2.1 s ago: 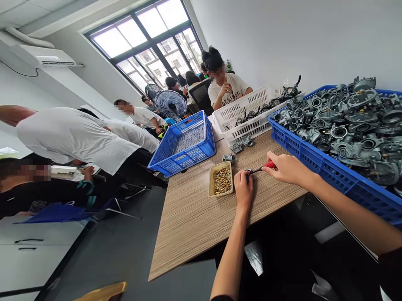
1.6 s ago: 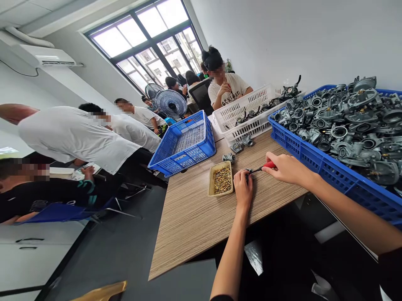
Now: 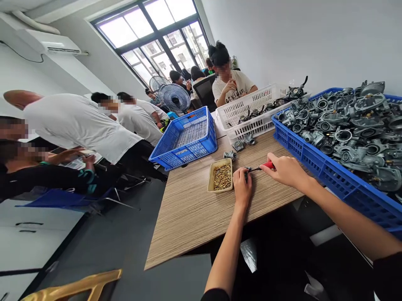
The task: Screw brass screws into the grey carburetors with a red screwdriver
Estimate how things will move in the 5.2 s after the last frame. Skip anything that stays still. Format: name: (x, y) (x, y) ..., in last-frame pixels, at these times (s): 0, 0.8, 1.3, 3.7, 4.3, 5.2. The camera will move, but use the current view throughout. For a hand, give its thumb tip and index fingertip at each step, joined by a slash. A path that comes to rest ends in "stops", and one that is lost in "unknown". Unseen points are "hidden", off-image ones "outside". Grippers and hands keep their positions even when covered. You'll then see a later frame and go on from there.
red-handled screwdriver: (264, 166) (270, 156) (264, 159) stops
left hand: (248, 173)/(249, 171) (253, 172)/(253, 167) (244, 173)/(246, 171) (259, 179)/(259, 182) stops
right hand: (262, 165)/(269, 165) (270, 157)/(272, 152) (244, 166)/(244, 164) unknown

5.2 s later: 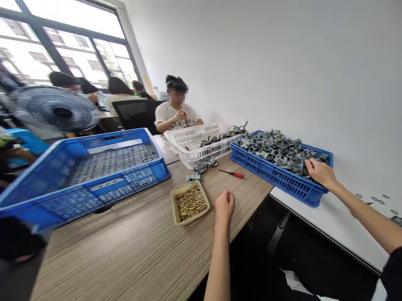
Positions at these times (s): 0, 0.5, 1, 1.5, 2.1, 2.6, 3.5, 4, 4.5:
grey carburetor: hidden hidden hidden hidden hidden hidden (275, 135) (279, 134) (317, 132)

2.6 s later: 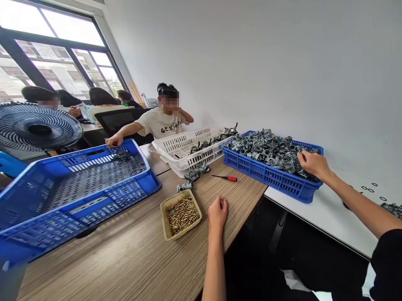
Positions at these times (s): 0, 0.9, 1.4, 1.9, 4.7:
grey carburetor: hidden (265, 135) (268, 133) (305, 129) outside
right hand: (298, 155)/(301, 162) (262, 142)/(264, 136) (264, 137)/(266, 133) (297, 126)/(303, 123) (271, 153)/(267, 143)

